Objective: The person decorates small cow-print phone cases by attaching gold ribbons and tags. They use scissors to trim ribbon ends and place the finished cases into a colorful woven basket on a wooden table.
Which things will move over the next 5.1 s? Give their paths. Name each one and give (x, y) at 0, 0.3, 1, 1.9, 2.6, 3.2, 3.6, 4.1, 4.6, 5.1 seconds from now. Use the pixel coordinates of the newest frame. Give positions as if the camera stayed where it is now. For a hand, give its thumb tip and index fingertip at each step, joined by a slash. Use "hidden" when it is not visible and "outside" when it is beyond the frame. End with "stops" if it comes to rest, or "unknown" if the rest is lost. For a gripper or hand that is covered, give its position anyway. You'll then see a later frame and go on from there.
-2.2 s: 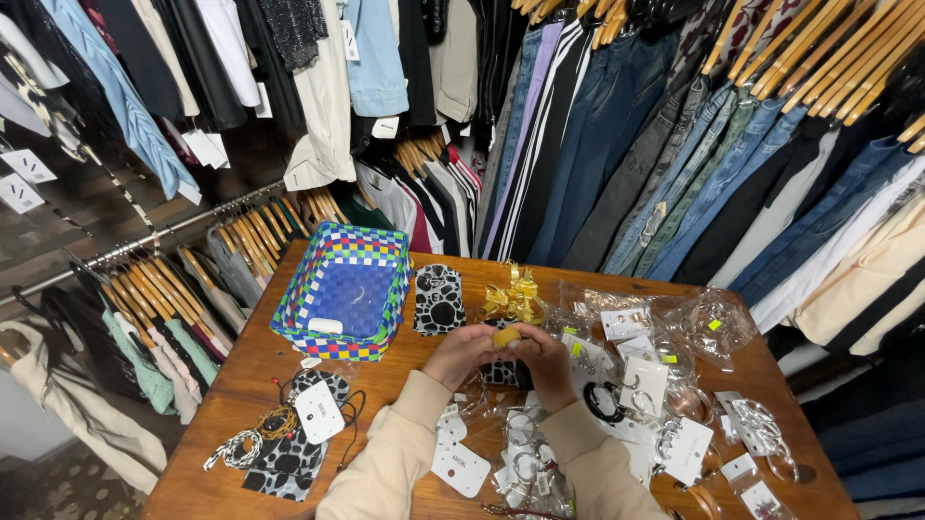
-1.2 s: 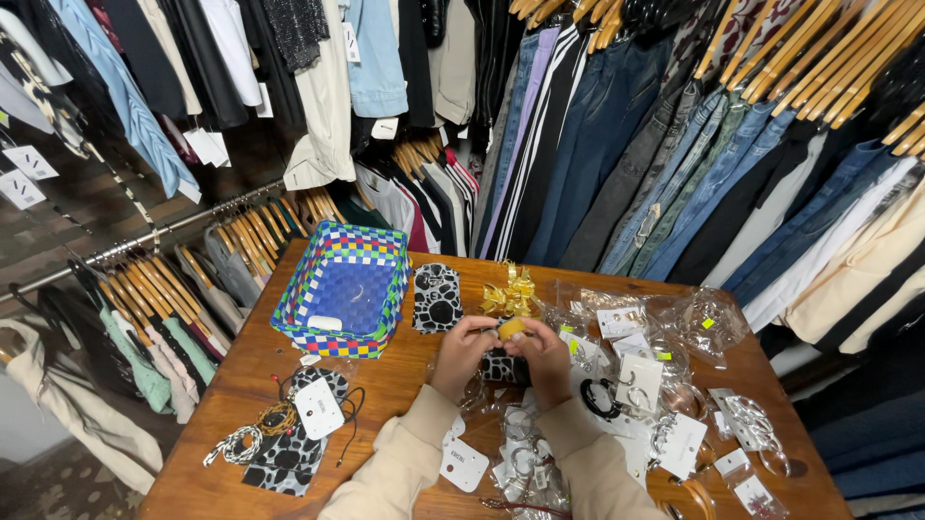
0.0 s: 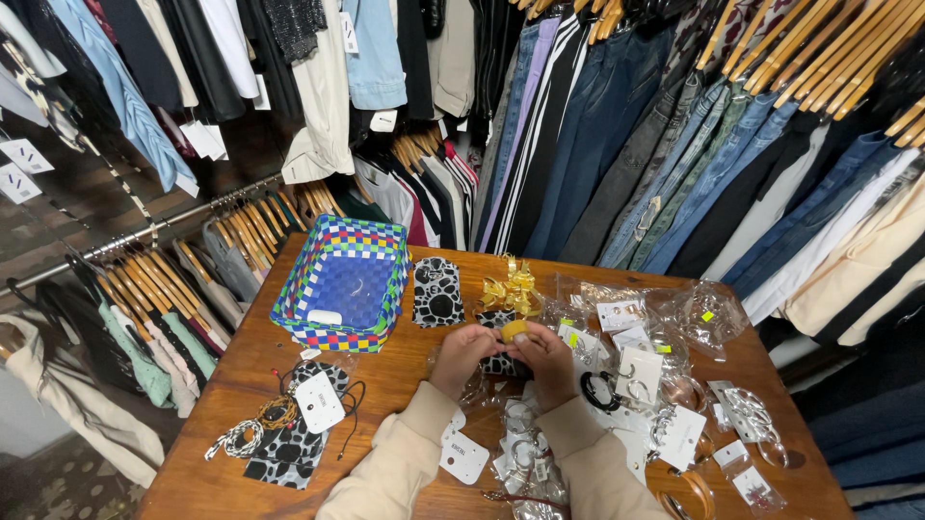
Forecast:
left hand: (492, 339)/(500, 342) (488, 346)/(496, 317) (497, 333)/(495, 333) (489, 329)/(488, 329) (501, 351)/(496, 341) (503, 344)/(495, 350) (497, 347)/(487, 346) (495, 342)/(488, 339) (497, 335)/(487, 333) (499, 326)/(495, 319)
right hand: (519, 338)/(523, 324) (516, 334)/(515, 327) (502, 345)/(512, 330) (499, 342)/(501, 338) (500, 347)/(506, 350) (508, 344)/(501, 348) (504, 343)/(502, 344) (505, 343)/(502, 336) (505, 334)/(503, 323) (513, 327)/(515, 322)

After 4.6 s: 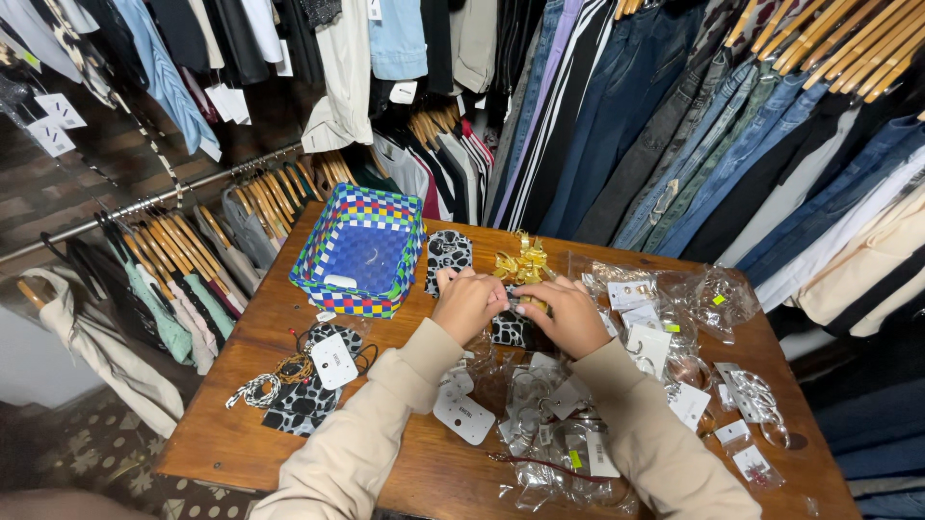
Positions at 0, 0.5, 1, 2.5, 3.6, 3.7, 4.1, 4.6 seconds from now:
small yellow tape roll: (532, 305) (539, 298) hidden (483, 329) (429, 333) (427, 332) (411, 297) (481, 305)
left hand: (509, 308)/(499, 305) (511, 300)/(507, 292) (506, 330)/(504, 328) (476, 345)/(464, 348) (420, 319)/(410, 323) (419, 316)/(409, 322) (417, 310)/(407, 323) (468, 324)/(475, 328)
right hand: (517, 307)/(515, 296) (525, 300)/(527, 296) (509, 325)/(518, 326) (489, 339)/(479, 304) (440, 359)/(436, 358) (444, 353)/(437, 352) (465, 333)/(452, 331) (532, 334)/(503, 335)

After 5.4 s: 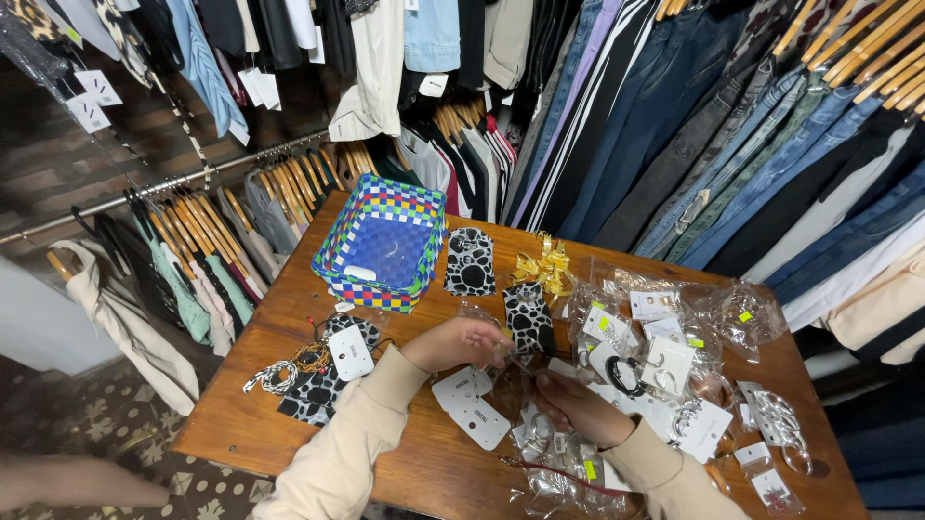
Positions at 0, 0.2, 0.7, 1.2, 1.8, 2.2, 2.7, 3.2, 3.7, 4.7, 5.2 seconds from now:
small yellow tape roll: (504, 335) hidden hidden hidden (526, 349) (531, 323) (536, 315) (536, 306) (535, 328) (447, 334) (411, 336)
small blue scissors: (525, 370) (523, 369) (521, 365) (525, 366) (529, 353) (538, 329) (540, 325) (545, 331) (578, 302) (431, 341) (412, 344)
left hand: (493, 352)/(512, 347) (492, 360)/(515, 349) (499, 364)/(518, 352) (503, 373)/(524, 355) (516, 352)/(530, 339) (527, 334)/(538, 318) (528, 326)/(540, 310) (529, 333)/(545, 306) (518, 349)/(541, 318) (410, 399)/(421, 379) (380, 395)/(388, 375)
right hand: (537, 379)/(536, 402) (536, 377)/(542, 401) (533, 375)/(539, 398) (530, 376)/(533, 390) (540, 357)/(538, 373) (545, 329)/(539, 345) (547, 322)/(543, 337) (549, 326)/(545, 342) (548, 326)/(570, 318) (433, 363)/(449, 348) (418, 353)/(422, 338)

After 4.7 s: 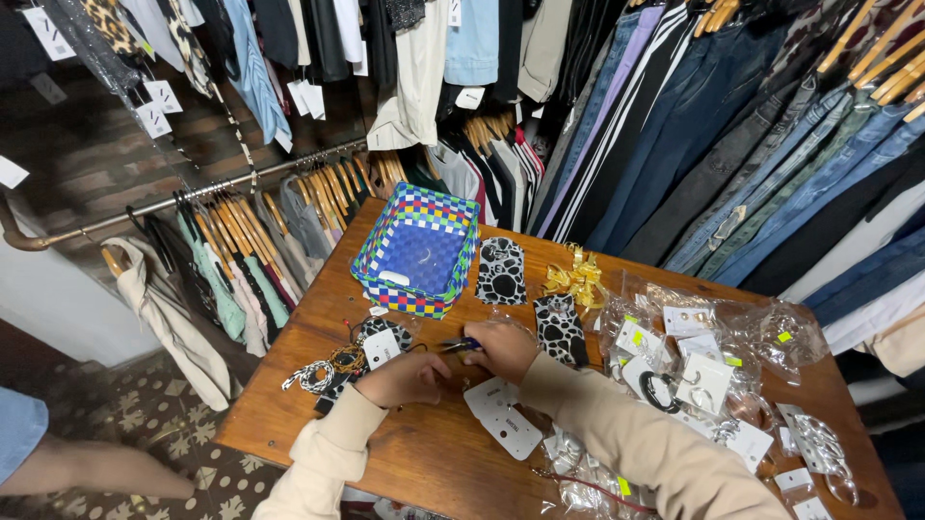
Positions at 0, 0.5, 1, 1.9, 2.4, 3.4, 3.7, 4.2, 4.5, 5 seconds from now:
small yellow tape roll: (476, 338) (438, 339) (439, 340) (451, 338) stops
cow-print pouch: (559, 329) (559, 329) (559, 329) (559, 329) (557, 336) (573, 310) stops
small blue scissors: (460, 345) (440, 348) (432, 332) (449, 328) stops
left hand: (438, 401)/(448, 383) (409, 396)/(416, 376) (428, 381)/(424, 378) (575, 308)/(571, 305) (546, 311)/(522, 322) (574, 301)/(565, 288) (569, 302)/(562, 275) (565, 305)/(566, 301) (564, 305)/(562, 307) (569, 311)/(569, 309)
right hand: (461, 367)/(477, 353) (446, 357)/(449, 343) (452, 340)/(441, 334) (574, 312)/(577, 304) (563, 302)/(571, 300) (582, 298)/(609, 287) (582, 291)/(612, 285) (582, 297)/(608, 290) (596, 307)/(594, 306) (586, 308)/(580, 307)

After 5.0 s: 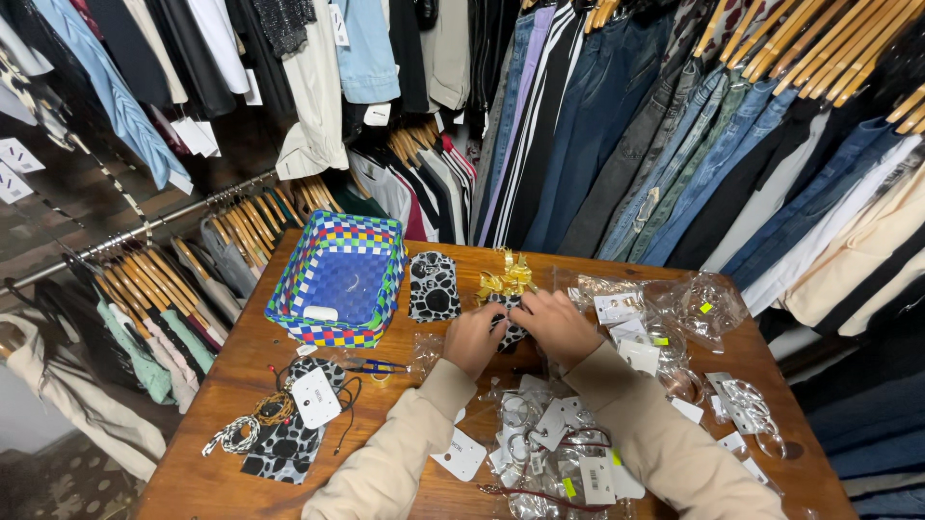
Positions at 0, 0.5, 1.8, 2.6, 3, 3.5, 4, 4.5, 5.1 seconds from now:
cow-print pouch: (507, 321) (510, 330) (518, 328) (522, 325) (520, 319) (514, 325) (503, 326) (472, 326) (471, 320)
left hand: (504, 322)/(504, 319) (511, 325)/(510, 319) (513, 320)/(519, 297) (514, 318)/(520, 304) (515, 315)/(511, 315) (520, 321)/(490, 277) (497, 306)/(479, 280) (449, 312)/(453, 309) (458, 300)/(437, 301)
right hand: (520, 317)/(513, 316) (514, 310)/(517, 312) (517, 307)/(526, 293) (522, 308)/(533, 294) (523, 313)/(531, 300) (521, 321)/(544, 307) (509, 322)/(523, 302) (520, 264)/(523, 260) (524, 280)/(532, 271)

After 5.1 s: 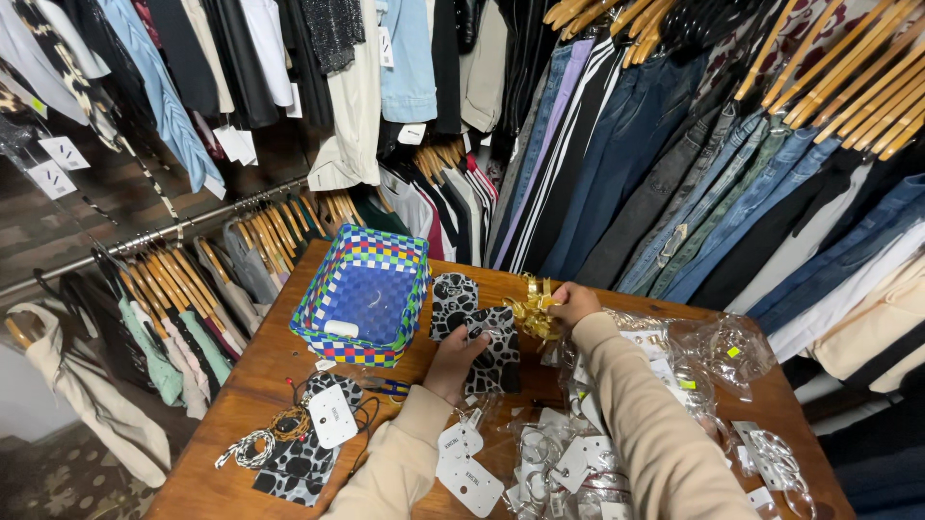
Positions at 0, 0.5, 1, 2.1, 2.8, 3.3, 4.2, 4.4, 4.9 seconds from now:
cow-print pouch: (493, 351) (496, 348) (507, 342) (518, 341) (488, 340) (407, 242) (390, 253) (391, 253) (381, 253)
gold ribbon bow: (539, 306) (558, 303) (588, 311) (531, 336) (505, 342) (423, 240) (398, 256) (397, 253) (388, 254)
small clear jewelry packet: hidden hidden hidden hidden hidden hidden (560, 342) (567, 342) (654, 395)
left hand: (483, 332)/(459, 329) (485, 331)/(468, 316) (492, 329)/(478, 320) (497, 331)/(490, 314) (486, 328)/(475, 334) (399, 216)/(407, 212) (387, 236)/(370, 234) (387, 235)/(367, 217) (454, 296)/(464, 285)
right hand: (546, 312)/(555, 303) (561, 311)/(565, 298) (573, 315)/(578, 306) (528, 334)/(539, 323) (505, 342)/(512, 336) (505, 304)/(519, 279) (558, 355)/(571, 329) (575, 350)/(584, 326) (666, 425)/(671, 404)

